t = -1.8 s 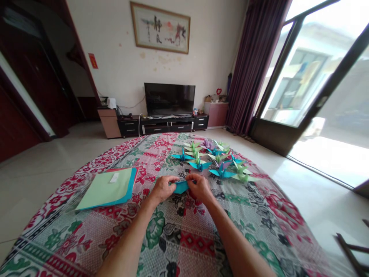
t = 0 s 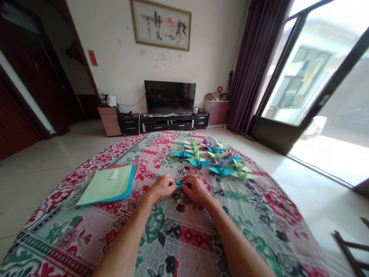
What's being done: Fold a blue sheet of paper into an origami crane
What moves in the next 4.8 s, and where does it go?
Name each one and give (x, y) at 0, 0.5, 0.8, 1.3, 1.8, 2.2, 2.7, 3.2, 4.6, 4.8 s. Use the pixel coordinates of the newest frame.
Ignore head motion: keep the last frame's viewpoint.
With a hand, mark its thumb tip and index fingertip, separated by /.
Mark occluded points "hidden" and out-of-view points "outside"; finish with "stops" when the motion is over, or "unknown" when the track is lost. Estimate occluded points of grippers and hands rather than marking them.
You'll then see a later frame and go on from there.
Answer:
blue folded origami paper: (179, 185) (179, 183) (182, 185) (181, 185) (181, 184) (180, 184) (180, 185) (181, 185) (185, 170) (181, 178)
left hand: (176, 185)/(173, 191) (177, 185)/(172, 191) (177, 186)/(173, 190) (177, 186)/(173, 190) (177, 185)/(173, 190) (176, 185)/(174, 188) (174, 188)/(175, 188) (170, 189)/(174, 187) (182, 176)/(183, 178) (179, 173)/(179, 181)
right hand: (184, 185)/(182, 189) (184, 185)/(182, 188) (191, 184)/(184, 184) (187, 183)/(186, 188) (184, 185)/(186, 189) (183, 187)/(184, 187) (186, 186)/(187, 187) (190, 186)/(182, 179) (184, 173)/(186, 172) (185, 173)/(187, 171)

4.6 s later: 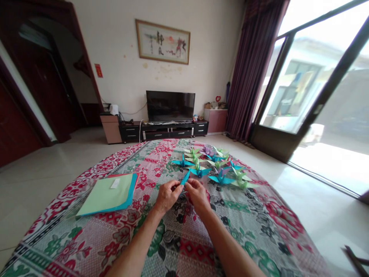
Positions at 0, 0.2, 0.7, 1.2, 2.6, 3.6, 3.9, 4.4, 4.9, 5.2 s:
blue folded origami paper: (185, 179) (182, 187) (182, 187) (183, 188) (182, 188) (183, 183) (181, 184) (184, 181) (190, 178) (189, 179)

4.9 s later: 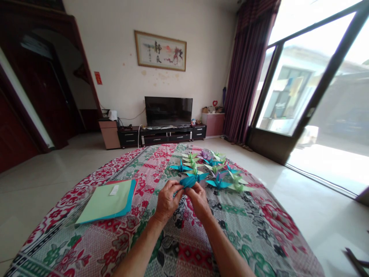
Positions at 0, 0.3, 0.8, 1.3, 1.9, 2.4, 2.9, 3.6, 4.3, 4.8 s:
blue folded origami paper: (187, 183) (187, 183) (188, 184) (182, 189) (180, 190) (180, 192) (178, 192) (177, 195) (175, 198) (174, 198)
left hand: (182, 190)/(185, 187) (181, 189)/(183, 185) (182, 189)/(183, 187) (180, 187)/(180, 184) (178, 188)/(180, 186) (181, 190)/(182, 187) (179, 190)/(179, 187) (178, 186)/(176, 191) (176, 186)/(175, 190) (175, 185)/(173, 189)
right hand: (187, 188)/(185, 184) (186, 188)/(186, 185) (187, 188)/(186, 186) (185, 187)/(183, 185) (185, 186)/(185, 186) (183, 188)/(181, 187) (181, 189)/(179, 185) (178, 191)/(178, 187) (177, 197)/(174, 196) (172, 199)/(172, 198)

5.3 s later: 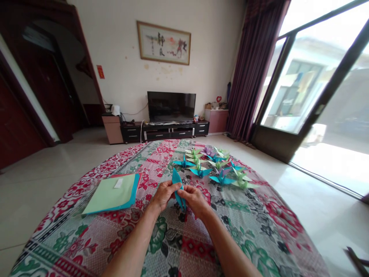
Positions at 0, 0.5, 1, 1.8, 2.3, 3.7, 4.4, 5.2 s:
blue folded origami paper: (179, 190) (178, 192) (178, 191) (177, 187) (178, 184) (183, 180) (183, 180) (185, 185)
left hand: (181, 184)/(179, 187) (180, 181)/(178, 186) (178, 178)/(180, 183) (172, 174)/(172, 186) (182, 184)/(182, 185) (184, 186)/(184, 189) (184, 186)/(182, 191) (183, 186)/(183, 195)
right hand: (179, 191)/(179, 192) (177, 193)/(180, 195) (177, 192)/(176, 195) (177, 196)/(177, 197) (182, 190)/(181, 185) (190, 179)/(188, 173) (187, 181)/(188, 174) (186, 185)/(186, 182)

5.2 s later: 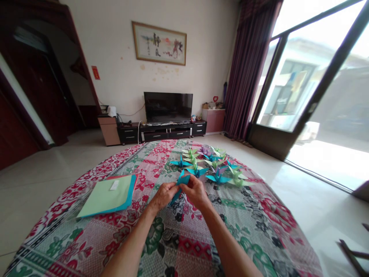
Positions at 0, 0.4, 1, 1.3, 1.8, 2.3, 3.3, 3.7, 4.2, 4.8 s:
left hand: (179, 186)/(180, 195) (178, 185)/(177, 192) (175, 182)/(177, 187) (176, 183)/(179, 187) (177, 183)/(181, 182) (177, 183)/(178, 186) (177, 185)/(176, 190) (175, 183)/(178, 187) (175, 184)/(173, 173) (175, 185)/(178, 179)
right hand: (182, 185)/(182, 182) (183, 189)/(179, 187) (188, 191)/(181, 182) (183, 181)/(179, 181) (181, 183)/(180, 184) (180, 185)/(178, 185) (180, 186)/(180, 191) (181, 185)/(180, 190) (180, 187)/(178, 187) (180, 188)/(180, 181)

